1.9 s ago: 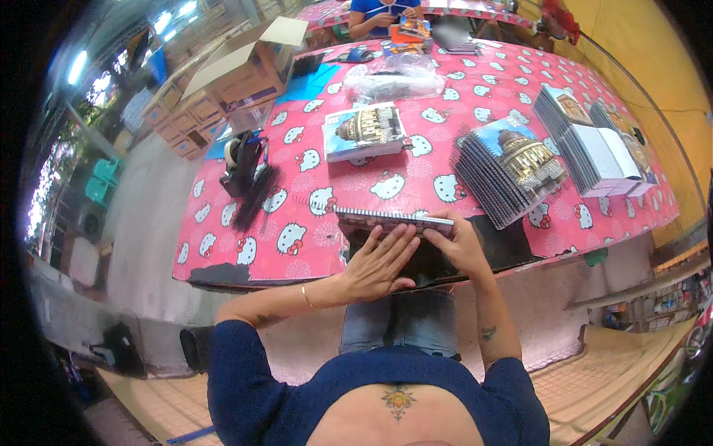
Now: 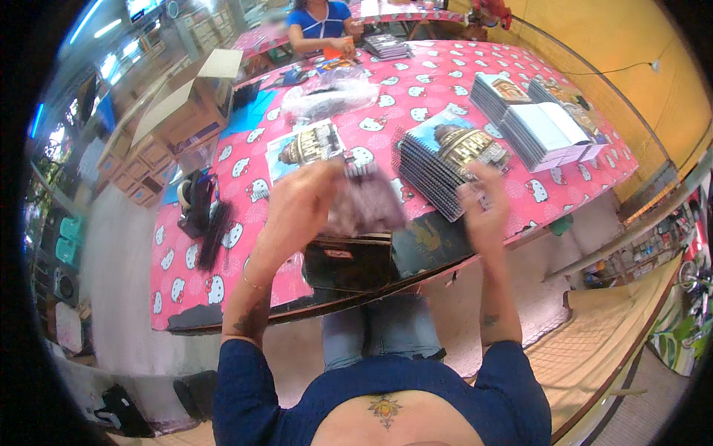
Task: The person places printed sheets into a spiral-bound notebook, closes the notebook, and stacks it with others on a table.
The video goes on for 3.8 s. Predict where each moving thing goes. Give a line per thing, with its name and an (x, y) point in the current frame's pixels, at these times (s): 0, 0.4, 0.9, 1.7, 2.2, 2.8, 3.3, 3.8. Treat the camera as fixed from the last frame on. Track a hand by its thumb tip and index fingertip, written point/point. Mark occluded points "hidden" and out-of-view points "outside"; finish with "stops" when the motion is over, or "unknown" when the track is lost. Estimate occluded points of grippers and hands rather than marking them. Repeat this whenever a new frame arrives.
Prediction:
spiral notebook with domed building cover: (359, 204) (509, 104) (466, 148) (456, 145) stops
spiral notebook with domed building cover: (304, 149) (304, 149) (304, 149) (307, 147) (305, 143) (296, 111) (382, 213) (371, 212)
black spiral binding coil: (351, 171) (522, 64) (484, 130) hidden hidden hidden hidden hidden
left hand: (333, 186)/(340, 171) (474, 79)/(466, 46) (446, 117)/(428, 117) (305, 170)/(305, 161) (308, 161)/(306, 157) (288, 128)/(286, 121) (354, 194)/(371, 176) (351, 194)/(357, 173)
right hand: (462, 192)/(471, 170) (515, 136)/(516, 124) (499, 165)/(499, 145) (400, 208)/(396, 191) (383, 232)/(378, 221) (360, 174)/(365, 148) (400, 235)/(403, 220) (385, 239)/(390, 220)

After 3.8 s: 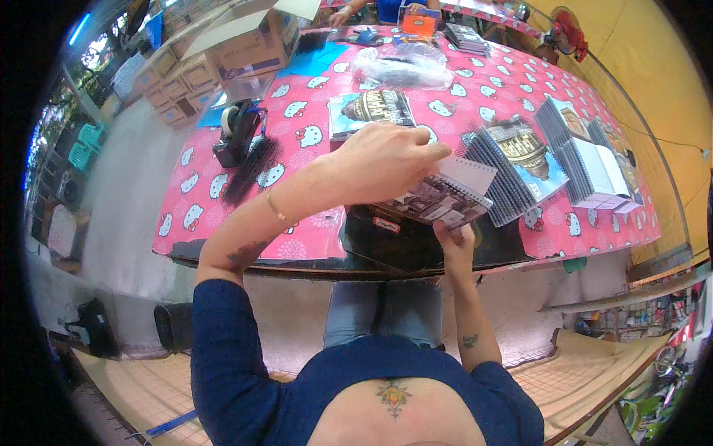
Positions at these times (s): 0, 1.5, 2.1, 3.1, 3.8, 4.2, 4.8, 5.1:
spiral notebook with domed building cover: (440, 194) (412, 210) (424, 210) (417, 207) (420, 207) (415, 211) (416, 210) (406, 205)
black spiral binding coil: hidden (319, 184) (332, 189) (353, 185) (368, 188) (371, 189) (401, 194) (407, 194)
left hand: (429, 170)/(440, 152) (343, 188)/(340, 174) (360, 191)/(360, 181) (391, 216)/(378, 170) (406, 232)/(404, 183) (408, 269)/(420, 229) (423, 228)/(425, 177) (421, 248)/(425, 203)
right hand: (436, 224)/(443, 207) (423, 213)/(420, 194) (378, 195)/(379, 188) (419, 208)/(416, 197) (417, 207)/(415, 181) (436, 214)/(459, 181) (440, 225)/(439, 209) (433, 223)/(427, 212)

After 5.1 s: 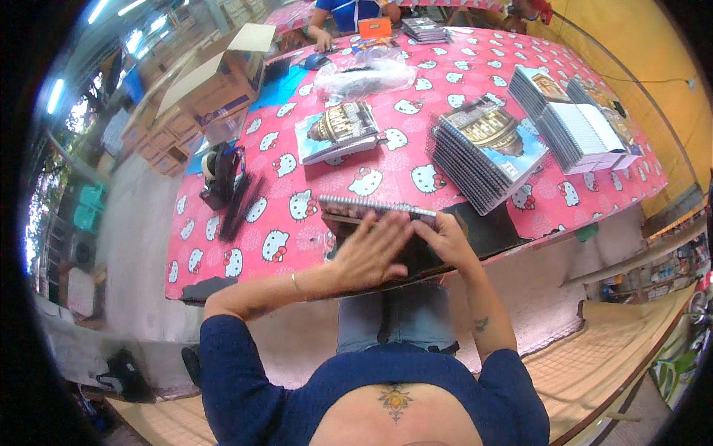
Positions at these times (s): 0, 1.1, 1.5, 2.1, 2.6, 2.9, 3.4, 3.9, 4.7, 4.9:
spiral notebook with domed building cover: (377, 214) (367, 213) (370, 213) (500, 136) stops
spiral notebook with domed building cover: (336, 128) (336, 128) (336, 128) (336, 128) (336, 129) (337, 130) (426, 196) (383, 212) (403, 215) (406, 211)
black spiral binding coil: (373, 204) (364, 206) (368, 207) (477, 152) stops
black spiral binding coil: hidden hidden hidden hidden hidden hidden hidden hidden (262, 198) (307, 212)
left hand: (404, 252)/(400, 207) (410, 217)/(411, 207) (393, 220)/(402, 206) (485, 167)/(502, 162) (353, 138)/(351, 121) (326, 156)/(330, 148) (376, 173)/(392, 159) (333, 209)/(324, 183) (277, 191)/(277, 175) (331, 214)/(330, 198)
right hand: (412, 226)/(405, 215) (427, 211)/(424, 207) (423, 208)/(427, 205) (546, 156)/(545, 145) (585, 196)/(590, 185) (495, 197)/(494, 184) (442, 218)/(447, 198) (408, 227)/(420, 202) (351, 212)/(347, 195) (355, 207)/(356, 199)

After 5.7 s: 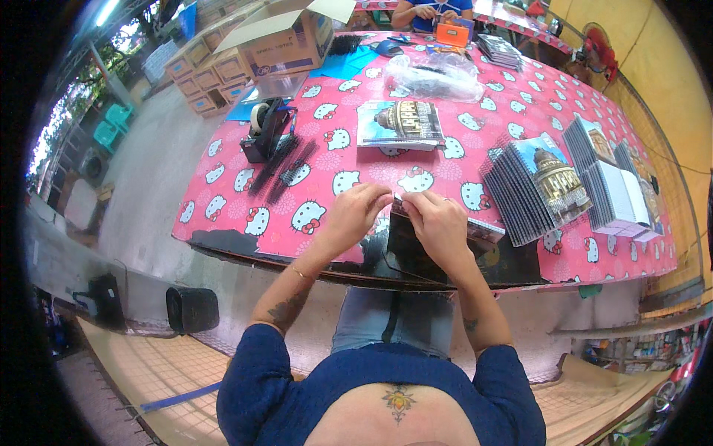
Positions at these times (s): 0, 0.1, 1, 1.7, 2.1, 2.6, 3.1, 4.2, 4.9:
spiral notebook with domed building cover: (449, 223) (450, 223) (441, 219) (438, 214) (450, 223) (439, 218) (432, 215) (431, 216) (612, 159)
black spiral binding coil: (354, 196) (355, 198) (384, 192) (379, 186) (379, 196) (403, 199) (418, 201) (433, 209) (624, 155)
left hand: (388, 199)/(387, 188) (393, 203)/(394, 190) (413, 261)/(406, 219) (425, 231)/(424, 185) (433, 230)/(432, 182) (437, 250)/(452, 208) (449, 228)/(458, 181) (463, 232)/(465, 220) (616, 145)/(623, 93)
right hand: (407, 205)/(409, 199) (408, 207)/(410, 199) (445, 217)/(442, 203) (437, 218)/(438, 205) (465, 237)/(482, 201) (460, 236)/(467, 221) (458, 237)/(457, 223) (480, 230)/(476, 229) (573, 230)/(609, 190)

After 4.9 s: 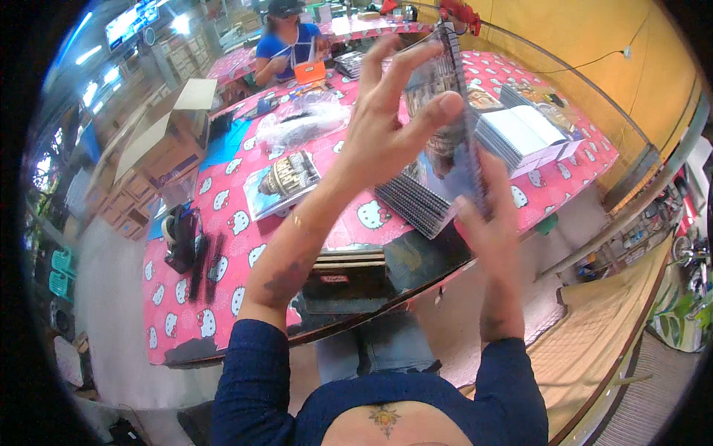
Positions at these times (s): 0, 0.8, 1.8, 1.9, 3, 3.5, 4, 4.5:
spiral notebook with domed building cover: (446, 120) (438, 154) (432, 159) stops
spiral notebook with domed building cover: (282, 182) (287, 178) (380, 235) (380, 235) (351, 251) (346, 255) (345, 253) (348, 248)
black spiral binding coil: (463, 106) (455, 135) stops
black spiral binding coil: hidden hidden hidden hidden (220, 245) (265, 271) (265, 263) (268, 255)
left hand: (448, 103)/(430, 48) (291, 193)/(288, 182) (350, 226)/(361, 210) (349, 228)/(360, 211) (226, 245)/(218, 242) (292, 263)/(288, 252) (294, 257)/(291, 250) (341, 284)/(308, 248)
right hand: (454, 205)/(472, 146) (427, 192)/(427, 172) (386, 256)/(389, 238) (385, 257)/(388, 238) (393, 245)/(404, 213) (312, 255)/(311, 247) (310, 256)/(310, 249) (323, 250)/(323, 244)

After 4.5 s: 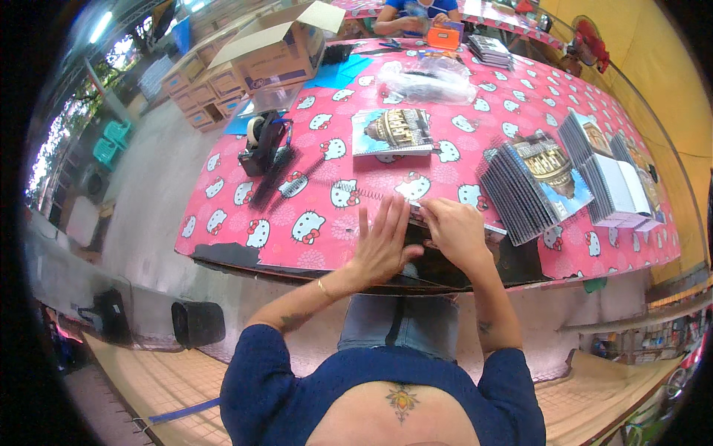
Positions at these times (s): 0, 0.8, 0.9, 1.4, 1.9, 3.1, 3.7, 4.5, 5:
spiral notebook with domed building cover: (453, 221) (436, 221) (437, 218) (440, 225) (429, 224) (409, 218) (414, 218) (416, 220) (546, 170)
black spiral binding coil: (362, 193) (380, 193) (383, 200) (392, 202) (396, 206) (405, 209) (413, 210) (413, 212) (520, 181)
left hand: (422, 251)/(406, 203) (417, 261)/(421, 218) (423, 233)/(421, 187) (431, 259)/(438, 215) (438, 250)/(438, 202) (449, 257)/(453, 218) (459, 235)/(462, 226) (440, 228)/(453, 219) (534, 195)/(550, 195)
right hand: (424, 212)/(424, 206) (439, 220)/(435, 205) (440, 223)/(437, 201) (463, 233)/(479, 206) (454, 230)/(472, 201) (448, 239)/(447, 226) (475, 230)/(469, 227) (476, 224)/(477, 223) (579, 202)/(586, 188)

